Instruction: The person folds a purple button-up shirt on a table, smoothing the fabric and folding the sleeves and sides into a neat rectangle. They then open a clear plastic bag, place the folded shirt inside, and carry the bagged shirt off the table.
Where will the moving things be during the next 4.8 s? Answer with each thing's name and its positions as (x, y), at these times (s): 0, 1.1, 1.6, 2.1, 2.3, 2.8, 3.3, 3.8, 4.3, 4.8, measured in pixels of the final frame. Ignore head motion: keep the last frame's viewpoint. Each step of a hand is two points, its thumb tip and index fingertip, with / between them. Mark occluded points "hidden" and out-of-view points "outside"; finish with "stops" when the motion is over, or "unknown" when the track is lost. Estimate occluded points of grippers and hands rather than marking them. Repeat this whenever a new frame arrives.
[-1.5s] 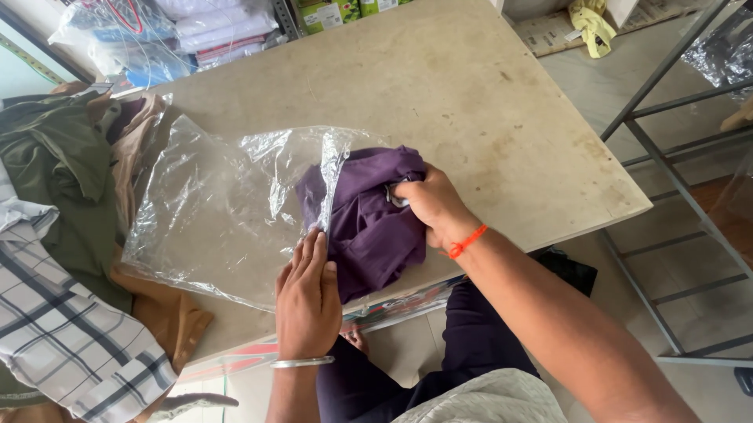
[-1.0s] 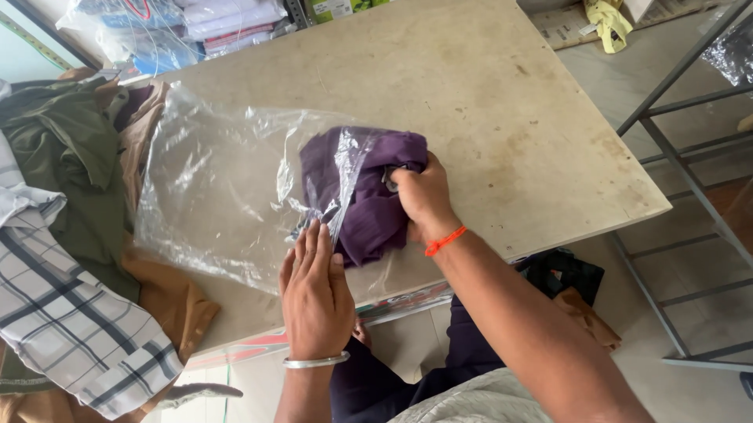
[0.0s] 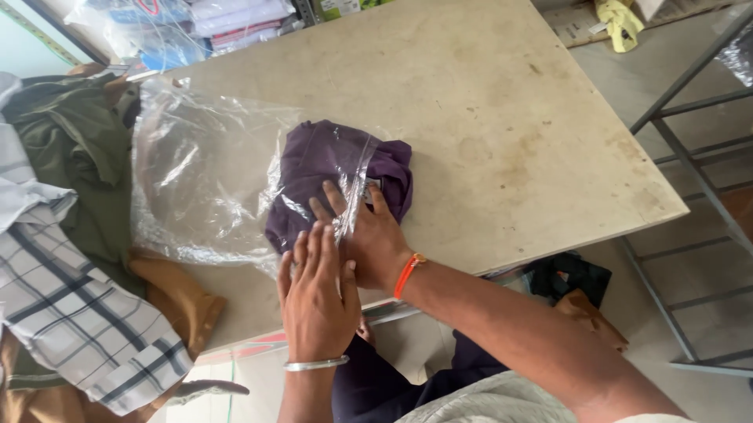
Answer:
purple folded shirt: (339, 190) (345, 199) (394, 237) (461, 283) (464, 256) (360, 179) (412, 192) (412, 192) (443, 192) (443, 200)
clear plastic bag: (247, 179) (264, 179) (316, 190) (392, 218) (392, 215) (395, 150) (480, 184) (485, 193) (492, 196) (484, 201)
left hand: (346, 262)/(324, 227) (315, 292)/(230, 276) (314, 300)/(285, 262) (301, 311)/(283, 262) (276, 281)/(283, 227) (256, 223)/(280, 172) (348, 221)/(337, 197) (345, 222)/(340, 196) (345, 232)/(346, 200) (349, 229)/(341, 198)
right hand: (334, 261)/(316, 216) (387, 146)/(391, 141) (451, 185)/(453, 140) (592, 264)/(561, 227) (592, 215)/(567, 178) (576, 16)/(538, 4) (606, 125)/(631, 76) (476, 189)/(474, 167) (499, 185)/(484, 176) (484, 171)/(462, 163)

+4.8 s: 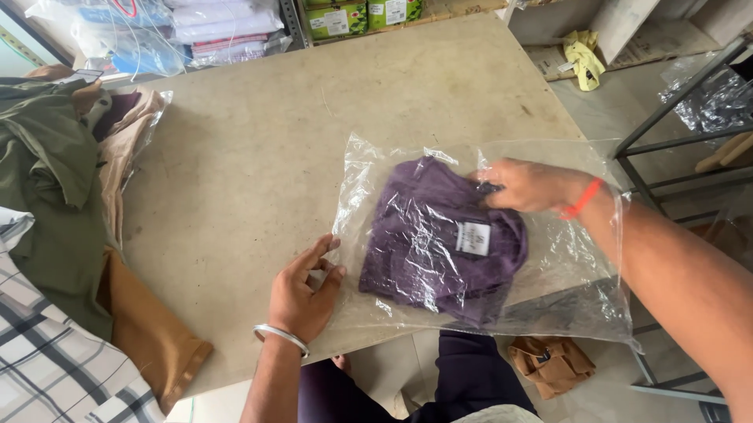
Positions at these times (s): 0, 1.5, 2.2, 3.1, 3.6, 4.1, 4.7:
purple folded shirt: (441, 240) (425, 309) (423, 297) stops
clear plastic bag: (480, 237) (409, 257) (409, 246) stops
left hand: (337, 268)/(330, 232) (416, 370)/(377, 313) (411, 296)/(386, 249) (415, 277)/(375, 235) (405, 286)/(358, 243) stops
right hand: (481, 207)/(457, 196) (532, 350)/(550, 296) (413, 294)/(424, 233) (431, 277)/(422, 226) (451, 293)/(450, 245) (448, 282)/(448, 242) (450, 284)/(450, 242)

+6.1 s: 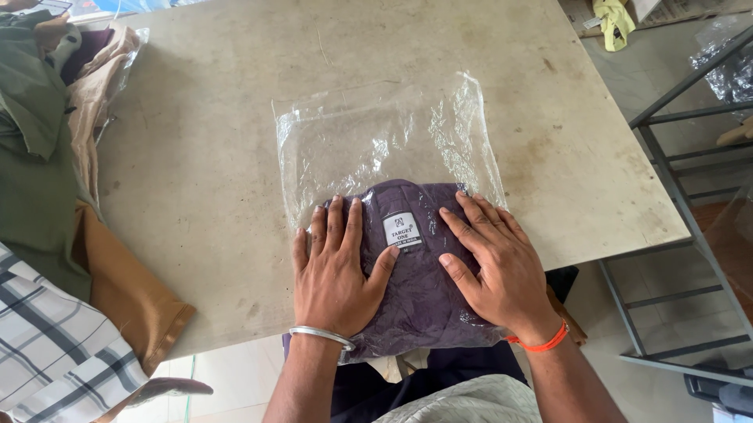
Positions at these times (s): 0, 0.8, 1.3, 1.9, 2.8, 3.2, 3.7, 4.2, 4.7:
purple folded shirt: (408, 266) (408, 266) (408, 266) (408, 266) (421, 277) (423, 286) (423, 300) (501, 293) (635, 264)
clear plastic bag: (398, 214) (398, 214) (398, 214) (398, 214) (413, 227) (408, 235) (410, 248) (467, 213) (625, 184)
left hand: (393, 249)/(349, 200) (395, 246)/(353, 197) (398, 241)/(356, 192) (397, 243)/(355, 194) (243, 157)/(247, 161) (254, 169)/(258, 173) (256, 166)/(256, 170) (256, 165)/(260, 171) (260, 169)/(263, 175)

